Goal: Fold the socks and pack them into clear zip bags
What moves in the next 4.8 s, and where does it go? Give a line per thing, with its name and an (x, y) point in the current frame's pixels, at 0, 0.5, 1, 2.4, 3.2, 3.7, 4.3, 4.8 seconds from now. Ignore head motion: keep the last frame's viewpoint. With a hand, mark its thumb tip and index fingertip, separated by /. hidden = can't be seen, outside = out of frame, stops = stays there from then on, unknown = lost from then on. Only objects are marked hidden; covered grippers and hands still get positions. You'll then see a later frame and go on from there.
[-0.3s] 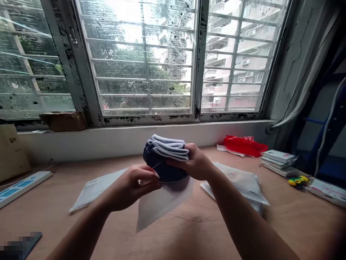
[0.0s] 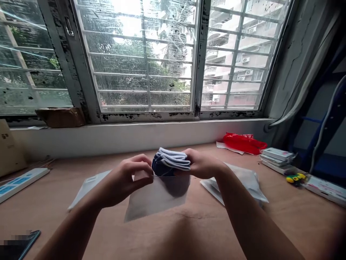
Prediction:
navy socks with white cuffs: (172, 170) (169, 172) (163, 169) (163, 186) (158, 198) (160, 194) (154, 183) (162, 190)
frosted clear zip bag: (158, 195) (155, 187) (147, 179) (155, 192) (152, 199) (158, 196) (153, 183) (160, 191)
left hand: (155, 177)/(156, 179) (149, 161)/(146, 165) (147, 157)/(145, 158) (162, 167)/(164, 166) (161, 166)/(164, 165) (160, 163)/(160, 162) (150, 156)/(149, 161) (157, 161)/(157, 164)
right hand: (175, 177)/(176, 174) (169, 175)/(172, 172) (160, 163)/(160, 160) (150, 187)/(152, 183) (148, 182)/(154, 182) (162, 186)/(164, 184) (168, 182)/(164, 156) (162, 167)/(163, 163)

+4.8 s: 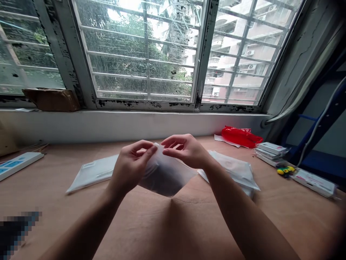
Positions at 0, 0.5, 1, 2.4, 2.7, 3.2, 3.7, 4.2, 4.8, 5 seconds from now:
navy socks with white cuffs: (162, 176) (129, 157) (156, 168) hidden hidden hidden hidden hidden hidden hidden
frosted clear zip bag: (164, 173) (126, 149) (150, 164) (222, 164) (228, 170) stops
gray socks with blue cuffs: hidden (157, 162) (157, 162) (157, 162) (157, 162) (144, 165) (142, 168) (120, 211) (140, 208) (139, 212)
left hand: (158, 147)/(157, 150) (108, 124)/(107, 122) (153, 167)/(153, 151) (153, 148)/(156, 149) (152, 152)/(153, 150) (133, 178)/(135, 172) (135, 179)/(136, 171) (147, 196)/(150, 180) (151, 202)/(153, 186) (140, 190)/(147, 187)
right hand: (163, 153)/(163, 151) (169, 152)/(169, 155) (163, 174)/(170, 171) (210, 165)/(208, 151) (204, 159)/(205, 145) (163, 169)/(158, 160) (160, 155)/(159, 155) (166, 176)/(162, 174) (170, 191)/(165, 173) (170, 190)/(164, 174)

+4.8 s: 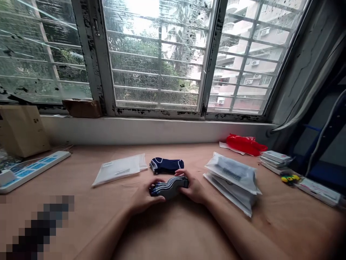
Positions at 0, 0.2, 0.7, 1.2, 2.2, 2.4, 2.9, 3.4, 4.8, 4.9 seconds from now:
left hand: (165, 197)/(166, 184) (156, 185)/(161, 184) (156, 188)/(160, 185) (153, 183)/(157, 182) (158, 183)/(161, 181) (157, 182)/(160, 181) (160, 193)/(160, 184) (160, 194)/(159, 176) (153, 193)/(159, 190) (151, 192)/(159, 189)
right hand: (180, 190)/(176, 174) (180, 189)/(175, 175) (179, 187)/(175, 174) (176, 187)/(173, 178) (173, 184)/(172, 184) (172, 183)/(171, 184) (172, 201)/(168, 176) (178, 190)/(176, 177) (178, 200)/(174, 191) (178, 196)/(173, 193)

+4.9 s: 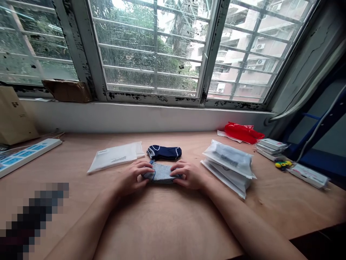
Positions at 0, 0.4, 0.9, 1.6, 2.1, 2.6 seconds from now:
left hand: (148, 178)/(155, 175) (144, 171)/(152, 171) (142, 168)/(148, 171) (164, 187)/(169, 170) (152, 169)/(147, 163) (154, 181)/(157, 163)
right hand: (174, 181)/(170, 178) (176, 177)/(171, 176) (176, 174)/(169, 176) (167, 177)/(164, 167) (165, 176)/(167, 163) (175, 178)/(171, 174)

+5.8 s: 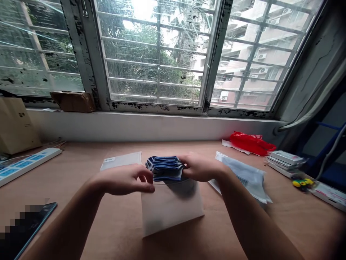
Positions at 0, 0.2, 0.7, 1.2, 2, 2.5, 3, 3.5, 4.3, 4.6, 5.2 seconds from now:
gray socks with blue cuffs: (171, 173) (176, 172) (167, 167) (169, 164) (167, 169) (164, 173) (164, 180) (163, 178) (166, 184) (166, 183) (170, 169)
frosted clear zip bag: (171, 204) (168, 196) (152, 178) (157, 171) (162, 173) (165, 173) (165, 177) (166, 176) (170, 181) (170, 179) (170, 162)
left hand: (153, 186)/(149, 188) (156, 170)/(157, 177) (152, 147)/(148, 153) (157, 147)/(155, 150) (160, 149)/(159, 149) (166, 154)/(169, 154) (167, 155)/(169, 154) (165, 153)/(165, 152) (170, 158)/(171, 160) (164, 151)/(162, 155) (164, 165)/(161, 150)
right hand: (182, 173)/(171, 173) (178, 172)/(174, 170) (168, 160)/(164, 154) (165, 158)/(163, 150) (168, 169)/(163, 162) (157, 169)/(160, 170) (150, 171)/(154, 173) (161, 172)/(158, 172) (156, 176)/(154, 176) (163, 169)/(167, 176) (180, 160)/(186, 165)

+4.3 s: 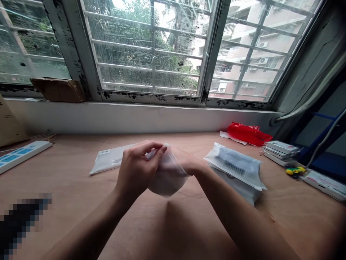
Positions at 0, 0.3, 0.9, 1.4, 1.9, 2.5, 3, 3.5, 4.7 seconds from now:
gray socks with blue cuffs: (162, 176) (162, 175) (166, 160) (166, 161) (162, 160) (161, 170) (139, 156) (157, 162) (162, 145)
frosted clear zip bag: (166, 172) (166, 170) (166, 153) (167, 153) (165, 154) (165, 166) (142, 146) (159, 152) (165, 142)
left hand: (166, 149)/(167, 151) (159, 141)/(158, 146) (160, 156)/(157, 141) (162, 156)/(158, 150) (155, 138)/(155, 141) (161, 143)/(160, 144) (119, 120)/(117, 117) (150, 132)/(140, 122) (166, 148)/(163, 139)
right hand: (152, 168)/(149, 168) (158, 160)/(163, 167) (176, 151)/(183, 156) (182, 162)/(184, 158) (175, 151)/(178, 152) (164, 145)/(164, 145) (172, 143)/(171, 145) (159, 159)/(161, 157) (169, 150)/(165, 144)

